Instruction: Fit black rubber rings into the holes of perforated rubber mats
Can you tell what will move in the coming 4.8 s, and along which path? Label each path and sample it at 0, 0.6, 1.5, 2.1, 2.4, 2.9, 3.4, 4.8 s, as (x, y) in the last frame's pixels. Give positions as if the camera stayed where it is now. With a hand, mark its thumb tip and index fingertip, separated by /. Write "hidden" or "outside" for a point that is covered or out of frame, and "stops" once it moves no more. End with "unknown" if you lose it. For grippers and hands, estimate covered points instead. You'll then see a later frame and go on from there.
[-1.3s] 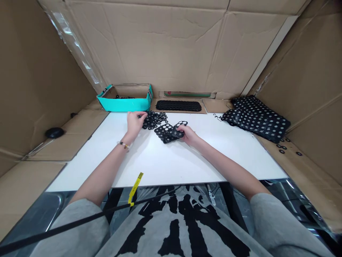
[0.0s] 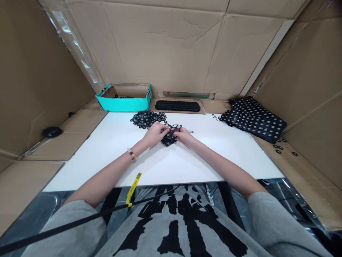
black rubber ring: hidden hidden hidden (133, 113) (153, 124) (163, 130) (164, 129) hidden
left hand: (170, 130)/(170, 132) (142, 113)/(143, 114) (152, 116)/(152, 117) (139, 110)/(139, 107) (162, 127)/(161, 126) (165, 133)/(165, 132) stops
right hand: (172, 135)/(172, 130) (174, 136)/(172, 131) (173, 138)/(172, 132) (174, 138)/(173, 132) (174, 138)/(169, 131) (174, 138)/(170, 132) (171, 129)/(171, 132) (174, 134)/(176, 124)

